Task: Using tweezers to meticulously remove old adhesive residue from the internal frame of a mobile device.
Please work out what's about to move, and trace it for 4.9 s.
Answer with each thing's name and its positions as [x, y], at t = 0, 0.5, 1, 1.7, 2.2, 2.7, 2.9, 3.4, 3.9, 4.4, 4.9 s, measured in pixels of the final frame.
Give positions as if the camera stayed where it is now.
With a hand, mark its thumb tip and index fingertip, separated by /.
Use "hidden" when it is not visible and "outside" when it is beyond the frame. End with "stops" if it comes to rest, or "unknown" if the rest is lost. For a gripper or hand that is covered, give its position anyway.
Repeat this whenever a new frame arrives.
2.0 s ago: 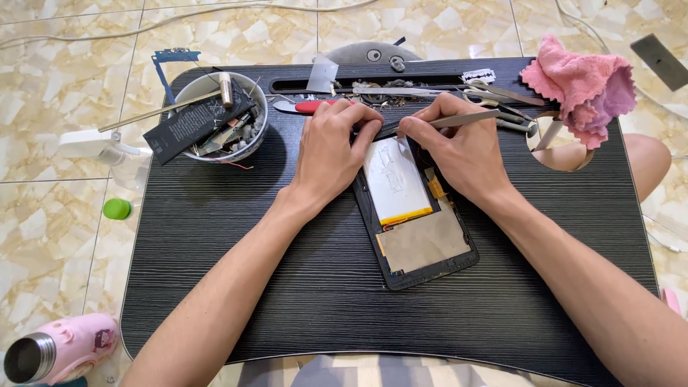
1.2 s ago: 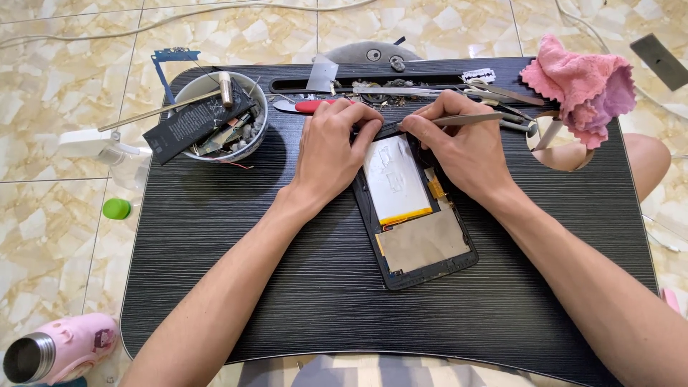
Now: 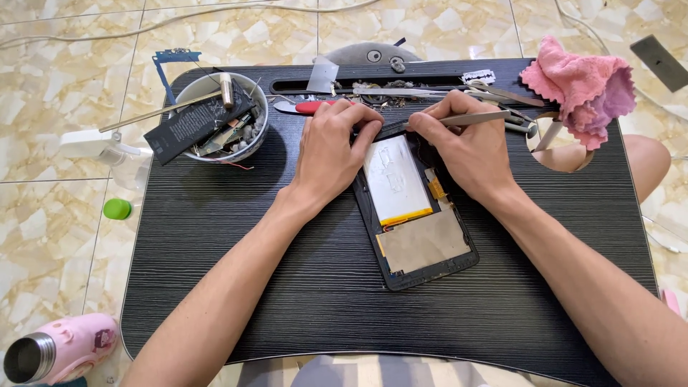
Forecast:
right hand: [411, 118]/[421, 124] [405, 123]/[410, 128] [409, 119]/[417, 126] [410, 119]/[416, 127] [408, 119]/[413, 127] [409, 119]/[415, 127] [406, 121]/[413, 129] [409, 119]/[415, 127] [400, 123]/[408, 131] [410, 118]/[416, 128] [408, 118]/[414, 127]

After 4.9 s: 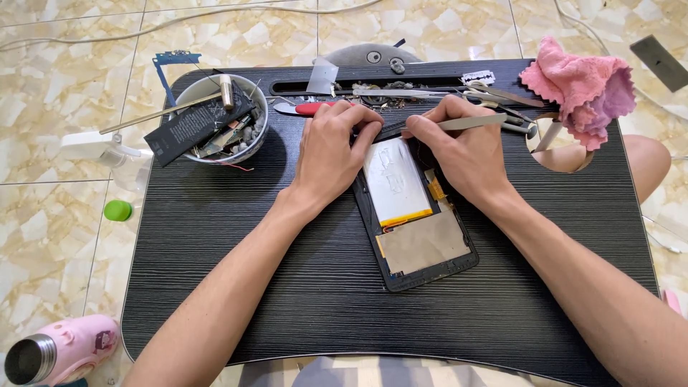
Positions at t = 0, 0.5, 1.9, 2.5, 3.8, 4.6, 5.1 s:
metal tweezers: [454, 125] [448, 128] [452, 126] [453, 125] [447, 125] [438, 132] [446, 126]
right hand: [409, 119]/[414, 128] [402, 124]/[410, 132] [410, 120]/[415, 134] [410, 119]/[414, 131] [408, 120]/[413, 129] [399, 132]/[403, 136] [403, 124]/[407, 127]

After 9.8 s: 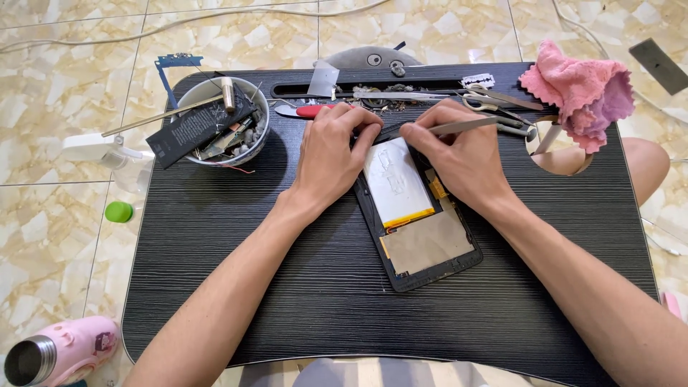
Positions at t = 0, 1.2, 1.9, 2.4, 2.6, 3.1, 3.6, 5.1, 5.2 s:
metal tweezers: [447, 128] [460, 120] [447, 129] [456, 123] [450, 127] [448, 129] [450, 128] [459, 123] [457, 124]
right hand: [403, 126]/[410, 133] [416, 118]/[422, 124] [408, 128]/[415, 129] [412, 122]/[420, 125] [407, 125]/[414, 126] stops

